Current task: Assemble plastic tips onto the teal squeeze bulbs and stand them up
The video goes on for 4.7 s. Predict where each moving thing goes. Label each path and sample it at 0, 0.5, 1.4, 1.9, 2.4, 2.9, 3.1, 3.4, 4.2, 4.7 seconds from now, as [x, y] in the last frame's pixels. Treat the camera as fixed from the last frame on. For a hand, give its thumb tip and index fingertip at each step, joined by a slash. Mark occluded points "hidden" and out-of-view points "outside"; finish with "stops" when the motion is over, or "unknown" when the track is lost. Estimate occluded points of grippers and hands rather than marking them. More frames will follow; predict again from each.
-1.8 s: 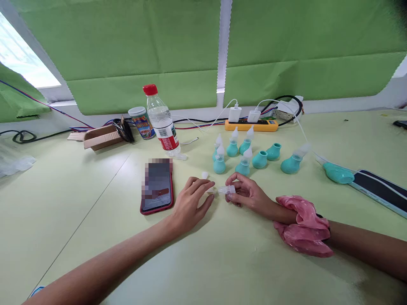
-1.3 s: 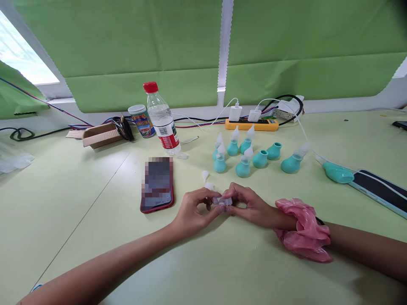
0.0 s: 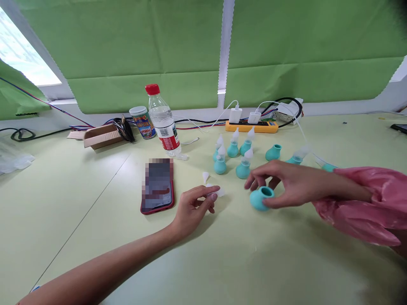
teal squeeze bulb: [261, 198] [239, 195] [237, 205] [240, 212] [240, 204] [240, 193] [238, 198] [238, 201] [239, 201] [246, 214]
clear plastic connector: [218, 194] [220, 196] [222, 206] [225, 214] [227, 205] [227, 189] [223, 194] stops
left hand: [216, 197]/[220, 191] [219, 197]/[222, 192] [230, 213]/[227, 204] [232, 225]/[236, 222] [209, 193]/[219, 182] [209, 190]/[216, 180] [214, 187]/[215, 181] [215, 190]/[215, 186] [215, 191]/[216, 189] [217, 192]/[218, 193]
right hand: [265, 201]/[259, 194] [235, 199]/[232, 196] [236, 207]/[233, 210] [239, 225]/[234, 223] [229, 221]/[230, 214] [224, 198]/[230, 198] [223, 203]/[228, 203] [224, 205]/[229, 204] [224, 206]/[230, 207] [226, 209]/[234, 217]

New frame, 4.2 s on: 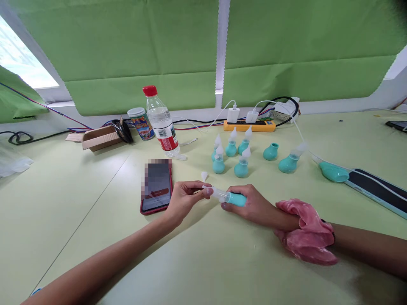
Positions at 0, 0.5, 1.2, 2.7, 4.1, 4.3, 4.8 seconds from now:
teal squeeze bulb: [237, 199] [244, 212] [248, 215] [267, 167] stops
clear plastic connector: [181, 157] [181, 157] [181, 157] hidden [212, 190] [211, 191] [211, 195]
white plastic tip: [208, 190] [210, 190] [213, 194] [269, 147] [273, 151] stops
white plastic tip: [204, 175] [204, 175] [204, 175] [204, 175] [231, 188] [234, 192] hidden
left hand: [213, 190]/[214, 189] [215, 191]/[216, 192] [219, 194]/[221, 199] [183, 160]/[187, 157] [223, 199]/[224, 197] [221, 197]/[222, 198] [226, 203]/[227, 203]
right hand: [222, 205]/[228, 206] [224, 208]/[232, 215] [224, 209]/[232, 218] [265, 160]/[269, 155] [230, 193]/[225, 183] [231, 193]/[225, 190] [226, 201]/[223, 198]

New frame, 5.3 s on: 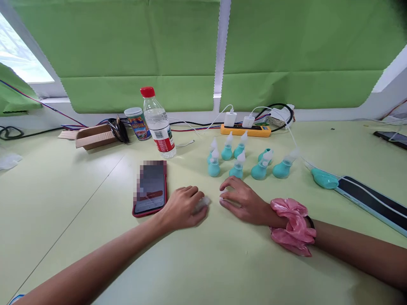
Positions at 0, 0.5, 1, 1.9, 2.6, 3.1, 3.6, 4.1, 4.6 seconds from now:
clear plastic connector: [203, 202] [211, 199] [214, 202] stops
left hand: [206, 206]/[205, 200] [209, 205]/[219, 192] [212, 207]/[214, 204] [214, 208]/[218, 201] [213, 207]/[216, 203] stops
right hand: [223, 201]/[221, 202] [222, 199]/[217, 200] [220, 201]/[214, 200] [217, 207]/[208, 197] [221, 204]/[215, 202] [220, 204]/[216, 206] stops

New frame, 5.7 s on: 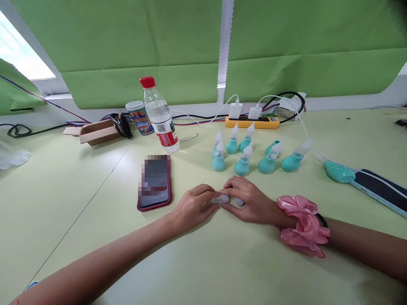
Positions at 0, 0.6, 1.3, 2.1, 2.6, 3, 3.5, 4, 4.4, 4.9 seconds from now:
teal squeeze bulb: [270, 149] [270, 149] [270, 149] [271, 157] [241, 185] [239, 196] [238, 202] [247, 195] [266, 183] [258, 185]
clear plastic connector: [220, 199] [219, 200] [221, 200] [211, 190] [208, 189] [217, 194] [219, 205] [226, 200] [244, 191] [237, 180]
white plastic tip: [238, 202] [238, 202] [238, 202] [238, 202] [238, 202] hidden hidden hidden hidden [222, 179]
left hand: [219, 204]/[222, 198] [220, 205]/[222, 197] [217, 205]/[222, 197] [212, 195]/[211, 190] [206, 195]/[210, 181] [216, 202]/[218, 187] [219, 212]/[225, 204] [228, 210]/[233, 189] [238, 206]/[243, 208] [226, 186]/[220, 174]
right hand: [223, 204]/[221, 198] [222, 203]/[220, 198] [288, 126]/[276, 123] [282, 167]/[284, 155] [231, 185]/[234, 186] [230, 196]/[228, 194] [234, 205]/[230, 204] [238, 214]/[240, 209] [252, 197]/[249, 192] [243, 187]/[239, 182]

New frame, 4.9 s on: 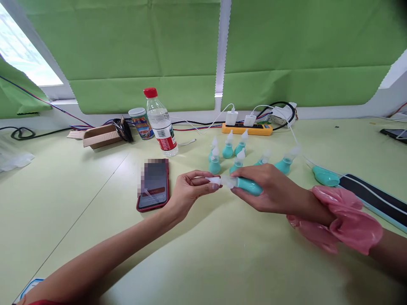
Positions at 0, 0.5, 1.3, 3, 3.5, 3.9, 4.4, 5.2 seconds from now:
teal squeeze bulb: [249, 186] [246, 196] [253, 207] [189, 163] stops
teal squeeze bulb with tip: [326, 176] [326, 176] [326, 176] [313, 136] [229, 181] [219, 177] [217, 174] [217, 174]
teal squeeze bulb with clear neck: [214, 167] [214, 167] [214, 167] [214, 167] [215, 167] [205, 178] [206, 190] [205, 199]
clear plastic connector: [230, 181] [228, 188] [233, 190] hidden hidden hidden hidden hidden
white plastic tip: [216, 180] [215, 182] [215, 183] [187, 148] stops
white plastic tip: [215, 152] [215, 152] [215, 152] [215, 152] [215, 152] [212, 167] [219, 173] [220, 187]
left hand: [219, 186]/[215, 176] [220, 189]/[212, 183] [227, 194]/[219, 184] [225, 203]/[228, 175] [218, 171]/[213, 154] [208, 176]/[208, 170] [211, 189]/[212, 178] [212, 193]/[216, 189]
right hand: [234, 188]/[231, 183] [232, 194]/[227, 186] [231, 196]/[227, 202] [300, 147]/[341, 116] [233, 184]/[240, 165] [222, 177]/[224, 160] [222, 180]/[224, 164] [223, 198]/[244, 207]

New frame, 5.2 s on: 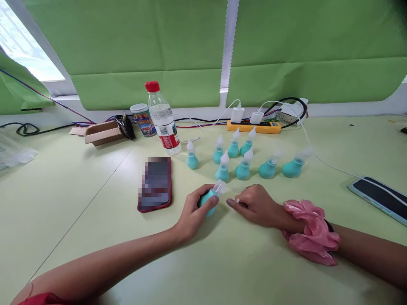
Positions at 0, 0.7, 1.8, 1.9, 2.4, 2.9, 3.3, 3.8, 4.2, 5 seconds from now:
teal squeeze bulb with clear neck: [209, 202] [217, 219] [218, 230] [214, 228] [210, 225] [208, 220] [210, 223] [212, 225] [209, 221] [210, 222]
white plastic tip: [227, 192] [229, 211] [229, 211] [229, 211] [229, 211] [229, 211] [229, 211] [229, 211] [229, 211] hidden
left hand: [217, 196]/[221, 191] [226, 202]/[228, 202] [230, 212]/[224, 216] [227, 211]/[227, 215] [221, 210]/[227, 216] [218, 205]/[227, 208] [219, 206]/[225, 211] stops
right hand: [228, 201]/[250, 211] [234, 203]/[231, 201] [234, 207]/[229, 206] [233, 207]/[230, 208] [233, 210]/[230, 208] [233, 206]/[230, 206] [232, 206]/[227, 206] [236, 210]/[229, 209] [234, 203]/[231, 204] [230, 207]/[231, 203]

